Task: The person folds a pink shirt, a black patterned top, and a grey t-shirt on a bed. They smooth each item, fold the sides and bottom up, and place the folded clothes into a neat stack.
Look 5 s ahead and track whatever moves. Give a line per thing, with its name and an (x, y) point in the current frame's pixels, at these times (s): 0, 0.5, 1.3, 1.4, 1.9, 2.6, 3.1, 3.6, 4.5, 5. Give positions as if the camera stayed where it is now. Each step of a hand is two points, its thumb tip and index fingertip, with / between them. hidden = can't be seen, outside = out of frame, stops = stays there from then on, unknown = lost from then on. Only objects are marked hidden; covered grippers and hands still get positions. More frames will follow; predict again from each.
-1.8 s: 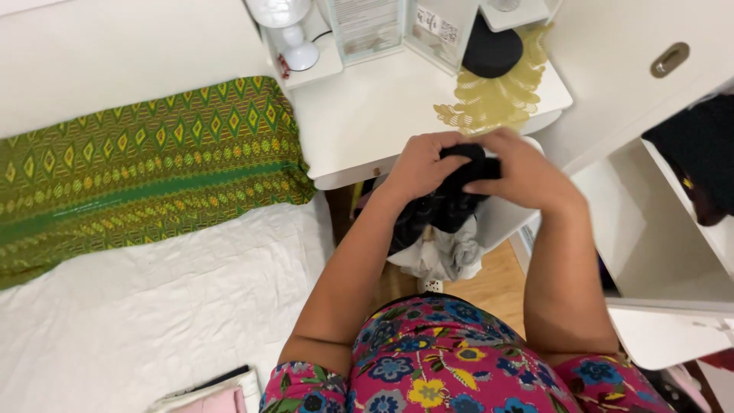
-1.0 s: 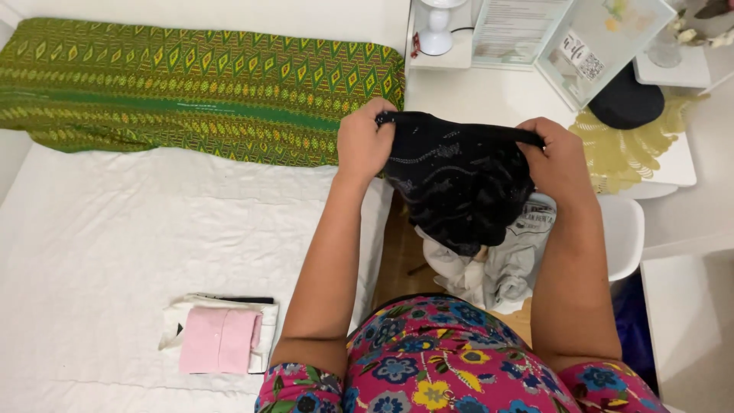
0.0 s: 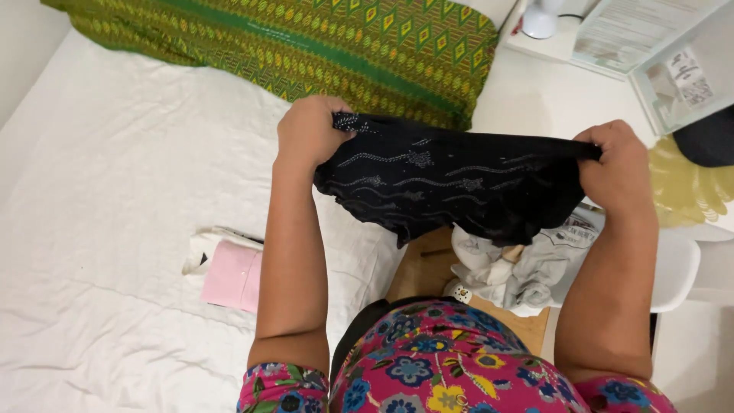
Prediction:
black patterned top: (453, 178) (369, 58) (363, 177) (364, 182) (361, 205) (354, 209) (355, 226) (357, 214) (358, 212) (379, 206)
left hand: (350, 135)/(349, 116) (213, 33)/(211, 5) (337, 253)/(336, 248) (336, 263)/(335, 259) (341, 226)/(334, 218) (303, 199)/(273, 200) (294, 202)/(285, 208) (286, 201)/(280, 204) (296, 209)/(286, 220) (287, 171)/(283, 182)
right hand: (583, 154)/(576, 150) (531, 61)/(513, 38) (436, 229)/(434, 219) (441, 227)/(433, 227) (418, 216)/(417, 213) (425, 160)/(428, 162) (437, 193)/(439, 194) (438, 179)/(447, 176) (453, 182)/(455, 177) (486, 165)/(488, 160)

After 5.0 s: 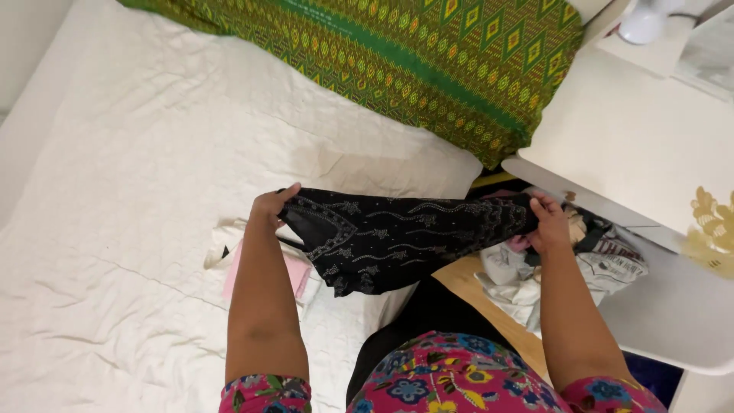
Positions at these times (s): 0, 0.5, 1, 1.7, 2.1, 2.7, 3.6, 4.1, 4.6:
black patterned top: (401, 235) (406, 151) (367, 184) (367, 190) (370, 194) (377, 194) (371, 201) (367, 191) (365, 191)
left hand: (299, 185)/(294, 194) (236, 56)/(248, 58) (252, 177)/(250, 184) (256, 236)/(253, 238) (261, 230)/(254, 223) (353, 177)/(357, 171) (332, 193)/(334, 187) (329, 203)/(331, 189) (309, 194)/(313, 193)
right hand: (532, 200)/(535, 192) (596, 159)/(608, 150) (491, 244)/(489, 239) (455, 277)/(463, 268) (455, 285)/(461, 273) (428, 252)/(429, 238) (431, 255)/(437, 239) (337, 209)/(334, 192) (345, 218)/(338, 205)

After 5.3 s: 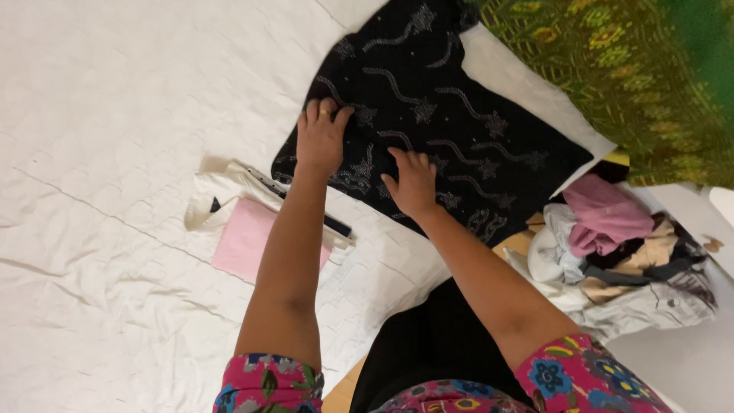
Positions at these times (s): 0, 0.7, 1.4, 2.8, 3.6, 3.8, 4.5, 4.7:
black patterned top: (419, 135) (421, 134) (420, 148) (400, 177) (393, 176) (388, 184) (429, 158) (425, 153)
left hand: (336, 131)/(347, 105) (353, 144)/(354, 116) (398, 167)/(375, 127) (293, 144)/(297, 142) (328, 85)/(341, 68) (338, 102)/(337, 85) (361, 70)/(351, 44) (343, 101)/(325, 67)
right hand: (386, 174)/(392, 149) (427, 194)/(437, 171) (519, 252)/(524, 236) (482, 250)/(484, 239) (485, 218)/(500, 199) (490, 229)/(501, 219) (501, 201)/(532, 169) (471, 200)/(513, 167)

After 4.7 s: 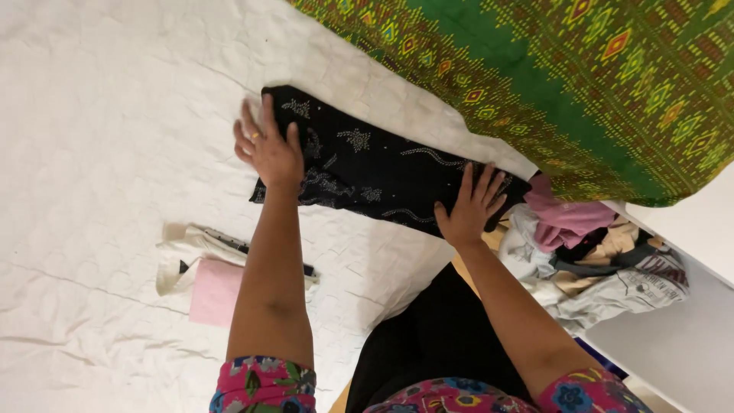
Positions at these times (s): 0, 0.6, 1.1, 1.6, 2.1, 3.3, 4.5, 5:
black patterned top: (381, 166) (388, 164) (396, 159) (402, 167) (394, 169) (392, 147) (365, 139) (423, 166)
left hand: (293, 127)/(268, 99) (324, 188)/(320, 162) (296, 131)/(298, 124) (303, 133)/(289, 89) (384, 163)/(374, 133) (494, 234)/(496, 194) (414, 185)/(391, 155) (457, 179)/(471, 176)
right hand: (436, 204)/(469, 167) (338, 184)/(336, 177) (358, 153)/(363, 147) (362, 162)/(374, 144) (404, 178)/(422, 145) (508, 200)/(515, 194) (450, 173)/(465, 172) (495, 203)/(505, 191)

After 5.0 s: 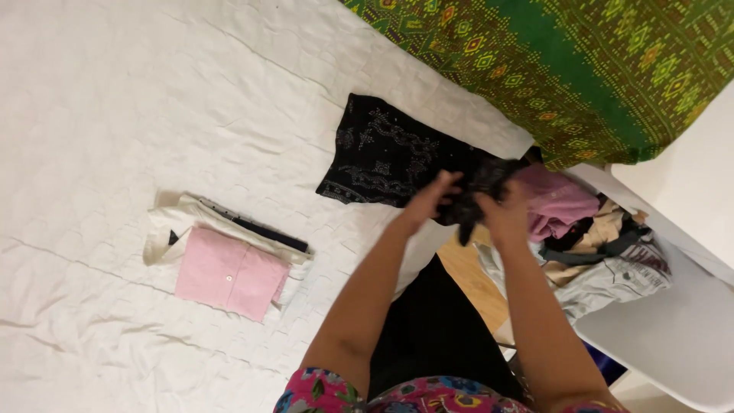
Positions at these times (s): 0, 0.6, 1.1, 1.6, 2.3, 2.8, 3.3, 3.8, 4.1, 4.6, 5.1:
black patterned top: (413, 163) (389, 156) (387, 152) (388, 167) (381, 188) (382, 165) (381, 166) (383, 183) (378, 182) (351, 205) (205, 223)
left hand: (444, 174)/(459, 174) (367, 159)/(368, 145) (364, 157)/(334, 136) (376, 137)/(357, 138) (305, 184)/(344, 170) (347, 187)/(353, 164) (365, 215)/(346, 206) (350, 212)/(330, 203) (364, 207)/(338, 202) (329, 226)/(325, 212) (199, 267)/(184, 257)
right hand: (480, 197)/(488, 186) (409, 185)/(441, 164) (397, 171)/(410, 150) (367, 249)/(346, 221) (407, 214)/(412, 189) (403, 196)/(411, 170) (409, 197)/(423, 184) (419, 194)/(426, 177) (389, 210)/(395, 202) (362, 217)/(361, 192) (229, 240)/(211, 203)

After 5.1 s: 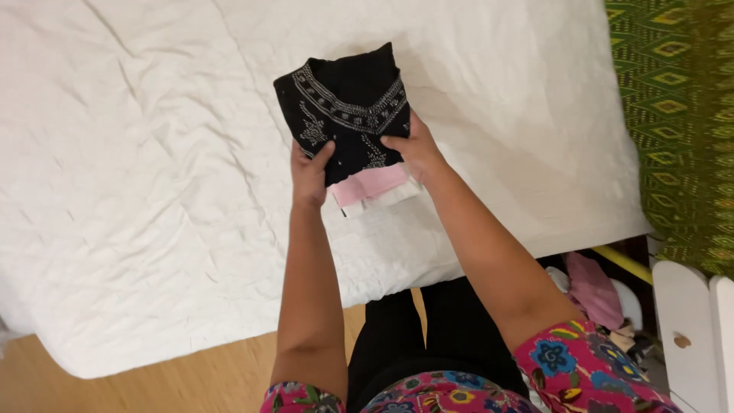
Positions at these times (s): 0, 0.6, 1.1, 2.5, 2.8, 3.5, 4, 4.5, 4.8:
black patterned top: (346, 115) (369, 161) (370, 161) (355, 157) stops
left hand: (333, 145)/(317, 128) (348, 207)/(325, 194) (391, 180)/(353, 144) (383, 216)/(369, 182) (441, 250)/(438, 204) (579, 354)/(608, 317) outside/(683, 396) outside outside
right hand: (382, 142)/(388, 102) (406, 185)/(417, 158) (413, 173)/(405, 162) (389, 247)/(393, 200) (442, 260)/(452, 217) (565, 349)/(606, 321) (621, 405)/(675, 396) outside outside

